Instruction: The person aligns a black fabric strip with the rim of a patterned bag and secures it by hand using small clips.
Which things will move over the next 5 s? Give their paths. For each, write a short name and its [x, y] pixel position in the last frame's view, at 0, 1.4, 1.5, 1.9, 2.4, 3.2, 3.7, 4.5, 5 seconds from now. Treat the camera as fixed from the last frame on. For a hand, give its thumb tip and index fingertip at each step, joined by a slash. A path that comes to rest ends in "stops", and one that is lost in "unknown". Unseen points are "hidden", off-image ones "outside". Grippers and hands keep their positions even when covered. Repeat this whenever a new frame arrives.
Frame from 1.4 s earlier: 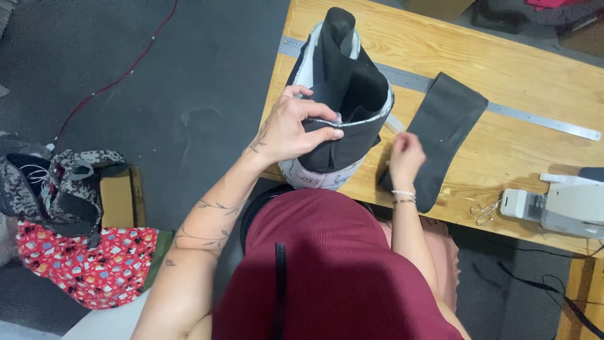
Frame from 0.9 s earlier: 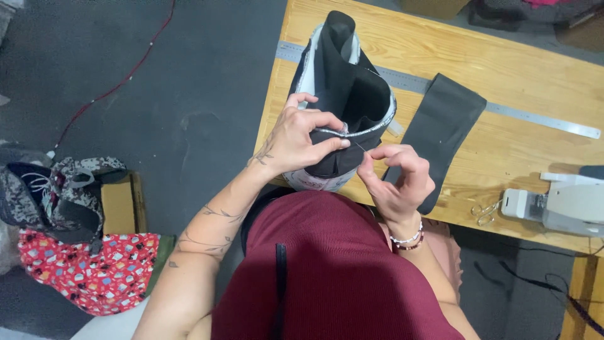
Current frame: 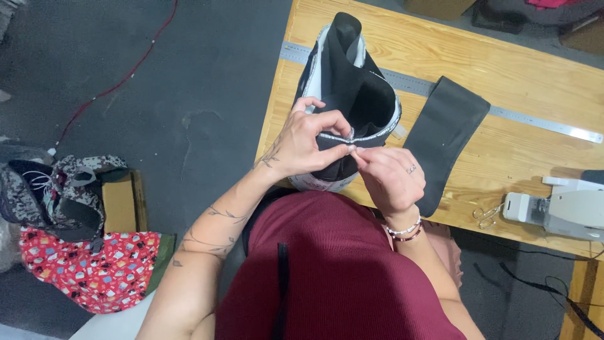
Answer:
black and white patterned fabric bag: [345, 110] [349, 109] [349, 110] [349, 112] [345, 114] [351, 115] [351, 117] [298, 136] [297, 138]
left hand: [350, 149]/[348, 140] [351, 157]/[350, 150] [351, 158]/[350, 150] [342, 164]/[345, 151] [332, 167]/[342, 158] [341, 169]/[326, 158] [344, 166]/[322, 168] [320, 203]/[323, 150] [290, 205]/[287, 122]
right hand: [351, 153]/[358, 167] [358, 149]/[360, 150] [357, 147]/[360, 149] [353, 144]/[358, 146] [344, 155]/[343, 156] [347, 156]/[351, 157] [343, 178]/[348, 148] [371, 163]/[356, 160] [357, 171]/[357, 170]

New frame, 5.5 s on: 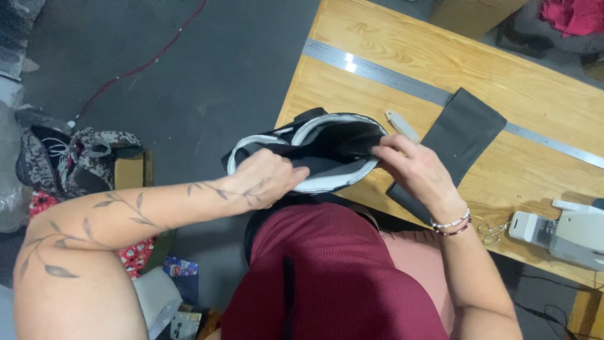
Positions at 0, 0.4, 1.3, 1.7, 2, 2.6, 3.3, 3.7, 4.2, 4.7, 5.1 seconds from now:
black and white patterned fabric bag: [311, 154] [321, 155] [325, 149] [325, 147] [324, 152] [334, 142] [330, 141] [335, 131] [345, 130] stops
left hand: [276, 195]/[297, 170] [256, 190]/[249, 172] [300, 183]/[314, 179] [301, 177]/[305, 171] [309, 178]/[306, 173] [273, 156]/[272, 151] [276, 163]/[267, 166] [272, 169]/[277, 154] [292, 174]/[294, 168] [298, 167]/[291, 158] [295, 151]/[281, 142]
right hand: [379, 161]/[380, 159] [406, 144]/[410, 150] [389, 140]/[396, 136] [386, 137]/[392, 134] [391, 134]/[397, 134] [411, 121]/[413, 118] [407, 110]/[409, 109] [409, 97]/[411, 96] [416, 91]/[417, 93] [419, 91]/[422, 84] [420, 102]/[425, 93]

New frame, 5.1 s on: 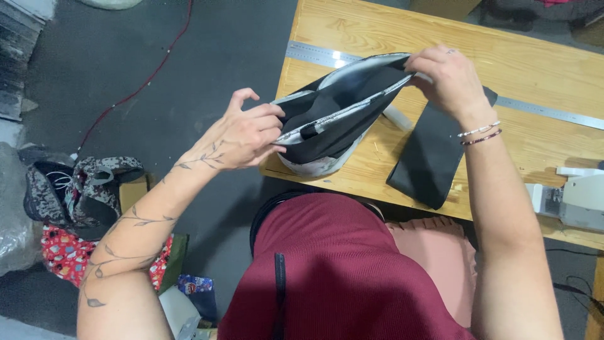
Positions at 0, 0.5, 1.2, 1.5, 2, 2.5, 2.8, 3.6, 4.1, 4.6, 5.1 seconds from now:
black and white patterned fabric bag: [335, 113] [343, 111] [334, 114] [335, 112] [339, 110] [339, 108] [334, 109] [296, 120] [306, 123] stops
left hand: [286, 144]/[271, 137] [300, 151]/[295, 139] [281, 142]/[278, 129] [278, 142]/[277, 130] [341, 155]/[339, 128] [356, 148]/[349, 135] [387, 144]/[376, 121] [323, 167]/[308, 147] [323, 156]/[309, 157] [321, 151]/[313, 149] [323, 153]/[319, 147]
right hand: [406, 81]/[410, 71] [358, 144]/[363, 116] [382, 125]/[383, 114] [377, 127]/[373, 115] [422, 124]/[427, 120] [423, 143]/[425, 140] [430, 122]/[431, 116] [361, 144]/[362, 132] [357, 129]/[371, 121] [355, 133]/[367, 124] [361, 139]/[365, 130]

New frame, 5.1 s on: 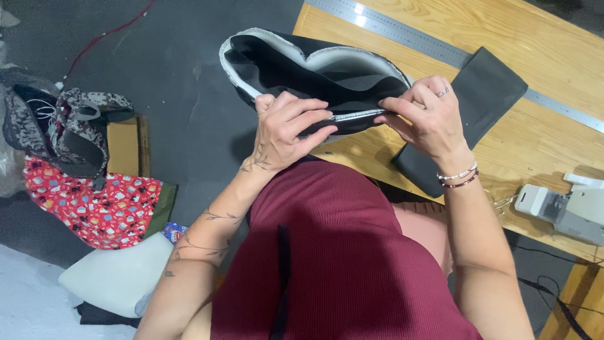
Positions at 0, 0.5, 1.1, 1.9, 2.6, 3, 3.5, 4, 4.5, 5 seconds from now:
left hand: [333, 124]/[330, 116] [329, 116]/[323, 112] [335, 116]/[330, 108] [334, 113]/[337, 110] [334, 116]/[318, 106] [333, 121]/[312, 129] [332, 113]/[333, 109] [336, 104]/[341, 106] stops
right hand: [378, 114]/[384, 103] [381, 111]/[386, 104] [383, 109]/[389, 98] [384, 110]/[389, 100] [381, 114]/[393, 97] [338, 114]/[339, 115] [340, 110]/[341, 109] [431, 106]/[430, 105] [385, 137]/[388, 139] [362, 129]/[357, 125]

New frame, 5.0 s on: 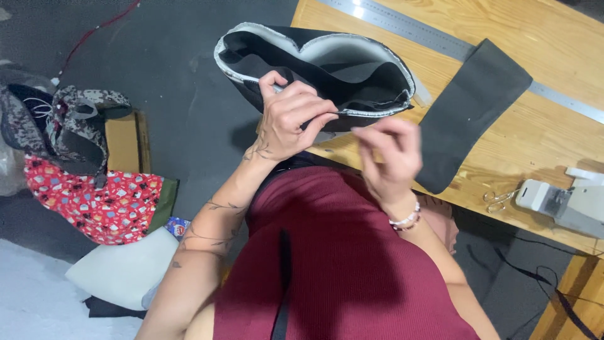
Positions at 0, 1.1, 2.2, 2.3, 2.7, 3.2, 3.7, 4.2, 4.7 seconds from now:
left hand: [336, 112]/[338, 111] [331, 116]/[329, 116] [327, 126]/[328, 128] [326, 127]/[329, 129] [336, 122]/[337, 121] [336, 122]/[337, 119] [338, 113]/[337, 117] [337, 108]/[332, 114] [338, 107]/[333, 114]
right hand: [362, 135]/[357, 130] [330, 134]/[343, 124] [338, 134]/[346, 131] [339, 136]/[347, 134] [344, 132]/[350, 126] [348, 128]/[345, 132] [370, 120]/[367, 128] [442, 215]/[447, 237] [421, 153]/[415, 167]

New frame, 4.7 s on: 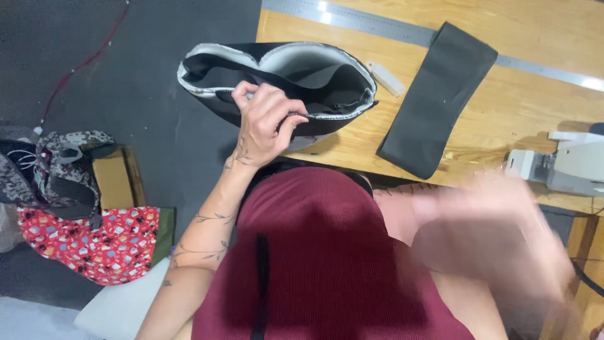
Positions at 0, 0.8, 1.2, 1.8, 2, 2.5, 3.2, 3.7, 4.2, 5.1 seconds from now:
black and white patterned fabric bag: [281, 93] [284, 79] [319, 64] [366, 96] [374, 108] [368, 119] [381, 120] [376, 118] [374, 112] [372, 108]
left hand: [304, 109]/[301, 116] [272, 67]/[267, 73] outside [339, 97]/[334, 65] [355, 120]/[347, 91] [366, 126]/[371, 85] [379, 119]/[369, 97] [377, 145]/[362, 118] [369, 144]/[376, 106] [371, 117]/[366, 107]
right hand: [386, 139]/[383, 153] [352, 89]/[358, 58] outside [445, 113]/[469, 67] [442, 127]/[466, 94] [443, 125]/[456, 72] [459, 148]/[457, 74] [454, 139]/[462, 106] [453, 123]/[460, 100] [448, 106]/[465, 90]

